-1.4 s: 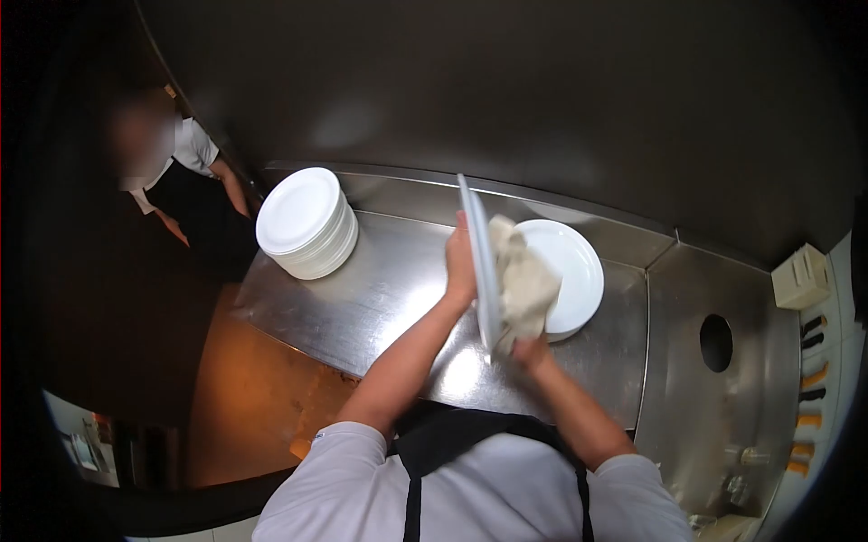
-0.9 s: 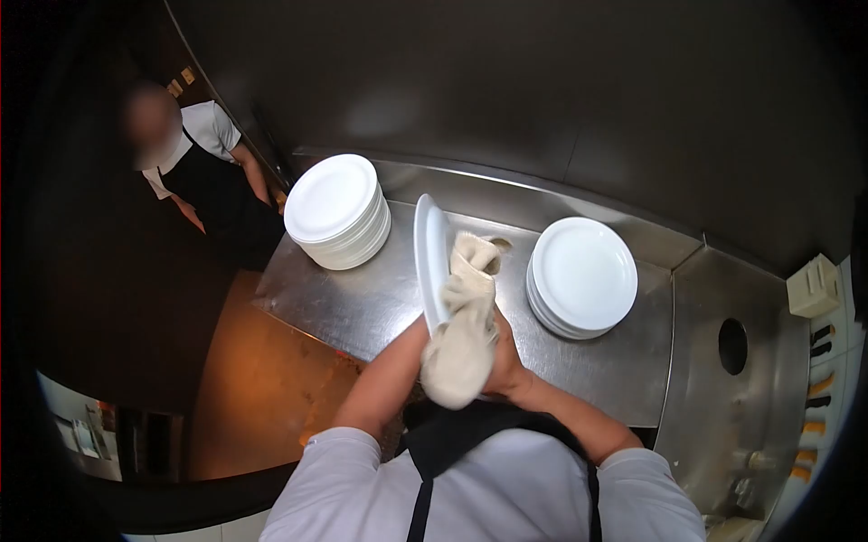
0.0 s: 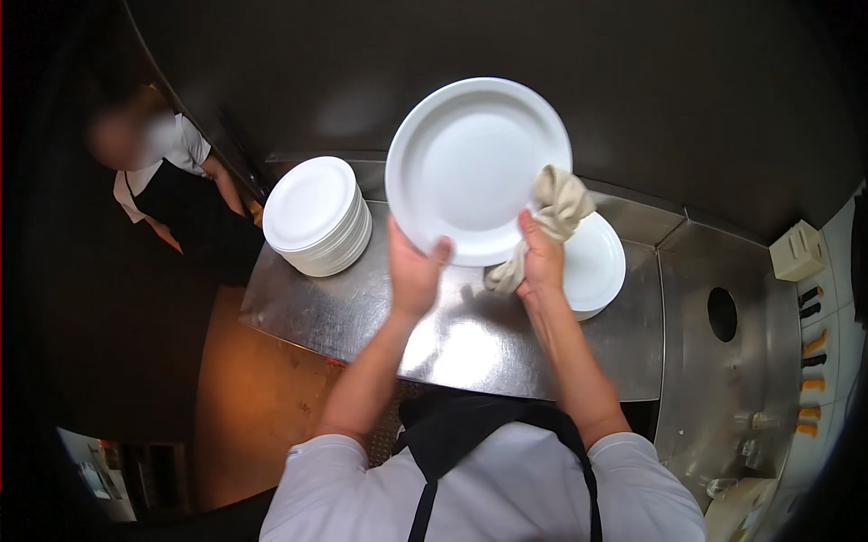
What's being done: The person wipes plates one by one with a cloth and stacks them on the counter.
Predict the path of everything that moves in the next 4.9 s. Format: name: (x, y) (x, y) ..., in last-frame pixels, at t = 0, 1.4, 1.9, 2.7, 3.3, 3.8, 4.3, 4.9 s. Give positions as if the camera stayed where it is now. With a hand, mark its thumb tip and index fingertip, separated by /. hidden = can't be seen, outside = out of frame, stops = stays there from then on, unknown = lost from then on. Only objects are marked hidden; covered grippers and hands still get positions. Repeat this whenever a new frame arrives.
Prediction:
beige cloth: (556, 210) (573, 257) (586, 238) (544, 275) (627, 239) (614, 212) (510, 257) (548, 277)
round white plate: (479, 171) (290, 225) (307, 198) stops
round white plate: (586, 263) (586, 263) (586, 263) (586, 263) (585, 249) (563, 246) (447, 256) (476, 246)
left hand: (433, 217)/(395, 188) (270, 256)/(259, 249) (288, 230)/(267, 234) (501, 218)/(514, 230) (564, 212)/(540, 215) (539, 189)/(549, 207) (482, 230)/(494, 240) (435, 192)/(428, 213)
right hand: (520, 213)/(519, 203) (568, 262)/(582, 230) (587, 250)/(602, 214) (543, 312)/(546, 272) (627, 244)/(634, 221) (588, 235)/(570, 218) (486, 299)/(475, 269) (495, 307)/(494, 279)

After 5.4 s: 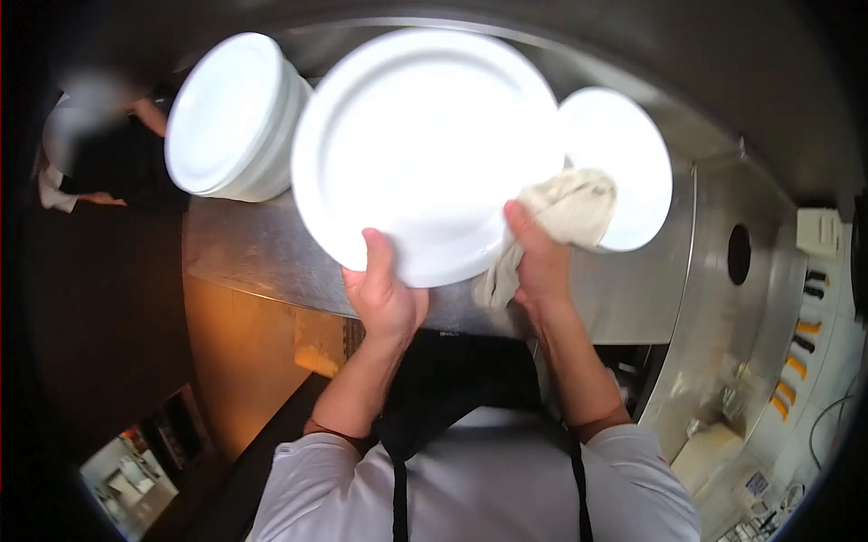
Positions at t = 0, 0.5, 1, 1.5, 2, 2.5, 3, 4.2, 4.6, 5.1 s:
beige cloth: (564, 213) (435, 148) (546, 242) (577, 271) (675, 192) (634, 193) (621, 228) (721, 179) (613, 200) (584, 158)
round white plate: (427, 157) (268, 325) (187, 222) (181, 159) (218, 113) stops
round white plate: (616, 163) (616, 163) (616, 163) (616, 163) (616, 163) (616, 163) (616, 163) (513, 265) (435, 155) (410, 145)
left hand: (377, 230)/(366, 193) (244, 307)/(242, 265) (168, 256)/(160, 226) (176, 200)/(160, 191) (209, 207)/(179, 208) (482, 175)/(488, 157) (563, 126)/(544, 120) (496, 128)/(522, 148) (324, 83)/(322, 100) (310, 205)/(299, 154)
right hand: (509, 203)/(519, 182) (390, 241)/(394, 157) (552, 235)/(574, 199) (601, 271)/(605, 236) (658, 186)/(671, 171) (633, 227)/(650, 180) (630, 260)/(635, 219) (644, 322)/(742, 218) (506, 235)/(498, 204) (494, 154)/(506, 123)

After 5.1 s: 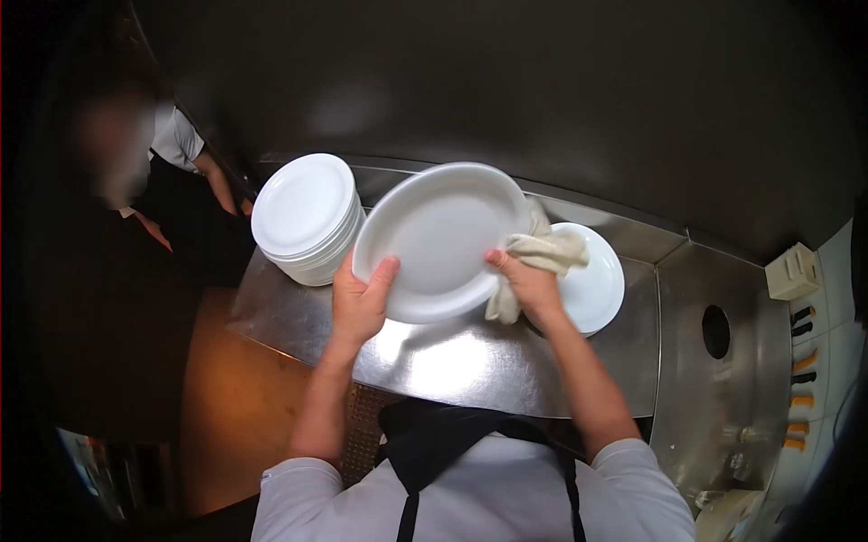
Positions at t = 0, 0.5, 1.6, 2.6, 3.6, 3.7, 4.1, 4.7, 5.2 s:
beige cloth: (540, 255) (461, 181) (633, 280) (545, 263) (537, 252) (542, 277) (604, 255) (661, 233) (530, 234)
round white plate: (443, 243) (378, 276) (310, 203) stops
round white plate: (580, 278) (580, 278) (580, 278) (580, 278) (580, 278) (580, 278) (571, 278) (597, 284) (489, 314)
left hand: (394, 258)/(389, 235) (326, 280)/(312, 254) (294, 234)/(262, 243) (529, 243)/(522, 223) (491, 242)/(509, 251) (507, 240)/(512, 246) (543, 241)/(525, 241) (577, 219)/(558, 227) (482, 249)/(508, 267)
right hand: (487, 253)/(495, 239) (429, 230)/(447, 174) (626, 271)/(620, 282) (553, 280)/(553, 248) (523, 280)/(537, 244) (536, 315)/(542, 277) (597, 280)/(613, 256) (691, 245)/(666, 223) (547, 266)/(533, 222)

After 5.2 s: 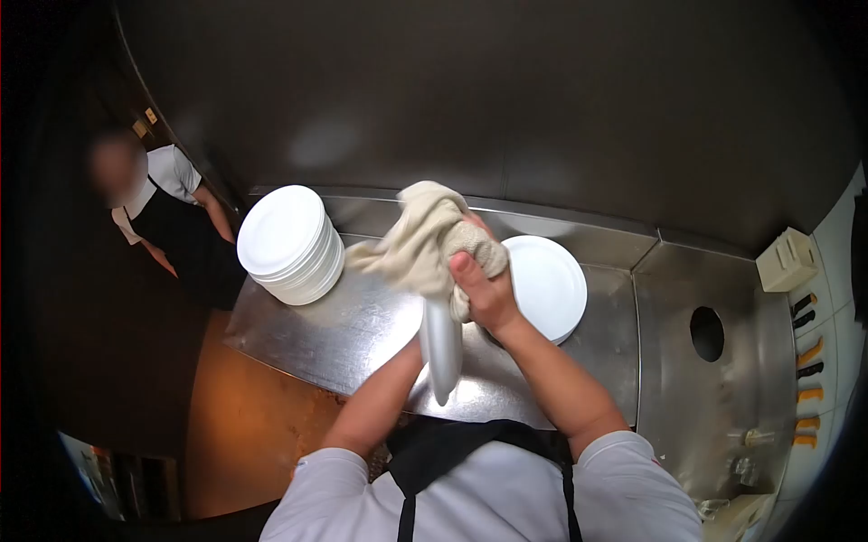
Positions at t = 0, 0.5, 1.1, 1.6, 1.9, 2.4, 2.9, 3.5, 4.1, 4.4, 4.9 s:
beige cloth: (431, 244) (499, 235) (389, 239) (508, 263) (537, 279) (544, 264) (504, 253) (425, 333) (500, 284) (538, 256) (544, 282)
round white plate: (442, 325) (420, 231) (397, 309) (260, 260) (265, 248) (279, 236) stops
left hand: (432, 265)/(461, 281) (345, 210)/(337, 210) (355, 299)/(354, 277) (238, 285)/(231, 270) (245, 278)/(233, 267) (256, 256)/(255, 257) (277, 275)/(257, 269) (355, 305)/(385, 288) (489, 324)/(494, 303) (484, 298)/(468, 282) (480, 277)/(471, 265)
right hand: (443, 270)/(441, 233) (467, 239)/(479, 229) (404, 275)/(392, 230) (503, 259)/(510, 241) (534, 274)/(540, 256) (524, 282)/(550, 261) (494, 273)/(515, 255) (438, 317)/(432, 318) (502, 295)/(524, 267) (518, 271)/(543, 246) (543, 303)/(548, 276)

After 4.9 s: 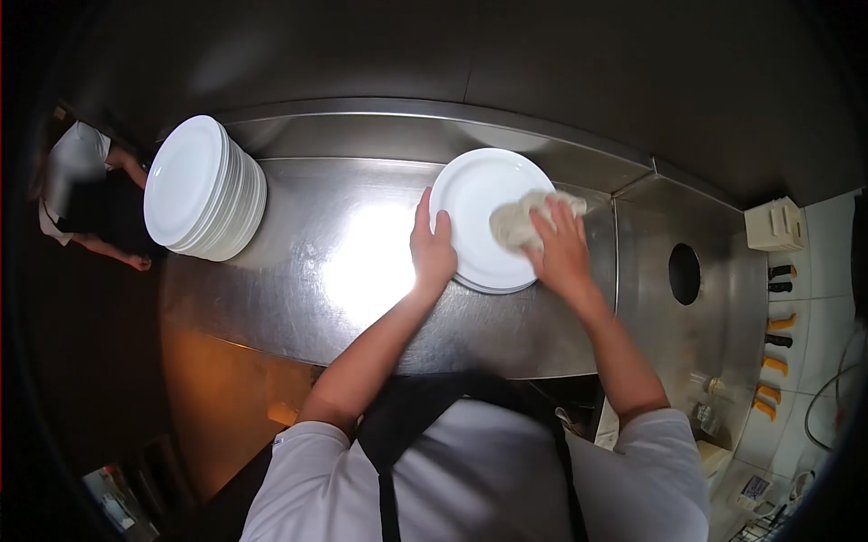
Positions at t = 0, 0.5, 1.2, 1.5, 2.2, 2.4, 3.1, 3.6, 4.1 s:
beige cloth: (526, 221) (498, 264) (637, 221) (513, 279) (511, 241) (477, 249) (252, 222) (480, 226) (522, 229)
round white plate: (491, 218) (491, 218) (517, 227) (446, 213) (410, 175) (391, 147) (326, 301) (158, 213) (165, 187)
left hand: (442, 214)/(430, 193) (446, 194)/(446, 182) (474, 166)/(467, 172) (412, 166)/(429, 179) (303, 151)/(288, 142) (325, 232)/(273, 199) (299, 285)/(281, 236) (138, 257)/(133, 246) (147, 237)/(139, 236)
right hand: (523, 248)/(531, 214) (505, 288)/(512, 250) (635, 246)/(630, 200) (498, 300)/(505, 250) (482, 207)/(476, 194) (447, 209)/(436, 205) (258, 315)/(246, 207) (509, 227)/(486, 176) (552, 236)/(532, 186)

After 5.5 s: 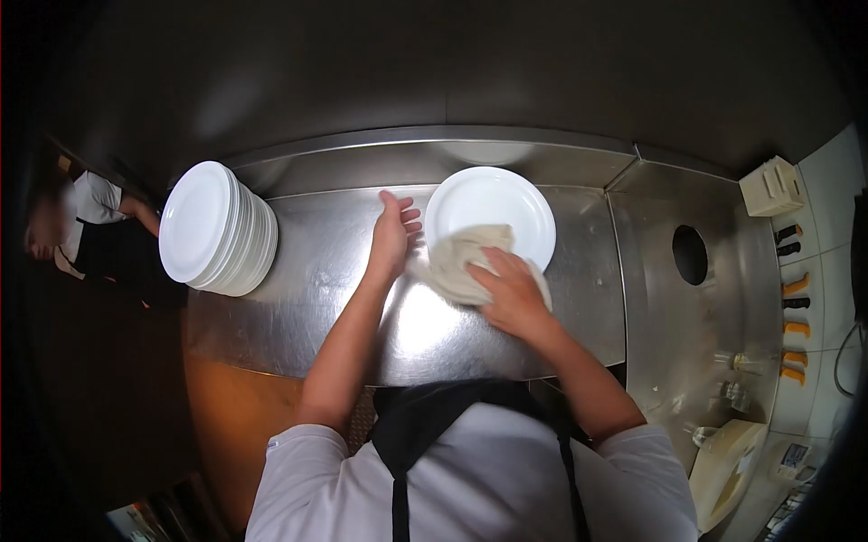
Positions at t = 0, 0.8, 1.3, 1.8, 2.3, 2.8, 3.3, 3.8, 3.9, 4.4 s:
beige cloth: (475, 263) (591, 170) (521, 152) (469, 249) (428, 266) (319, 194) (472, 242) (505, 239) (527, 230) (445, 260)
round white plate: (490, 226) (532, 255) (478, 281) (395, 192) (339, 251) (315, 256) (181, 251) (188, 215) (180, 221) (181, 221)
left hand: (394, 192)/(415, 202) (506, 189)/(493, 198) (447, 210)/(442, 212) (307, 181)/(285, 171) (263, 256)/(245, 234) (254, 254)/(234, 236) (161, 289)/(156, 280) (169, 253)/(162, 272) (153, 259)/(141, 287) (388, 212)/(380, 200)
right hand: (486, 296)/(471, 265) (600, 181)/(575, 168) (533, 190)/(514, 167) (459, 199)/(448, 198) (404, 224)/(403, 207) (381, 165)/(327, 121) (533, 215)/(469, 191) (549, 232)/(511, 210) (527, 218)/(541, 204) (440, 294)/(439, 254)

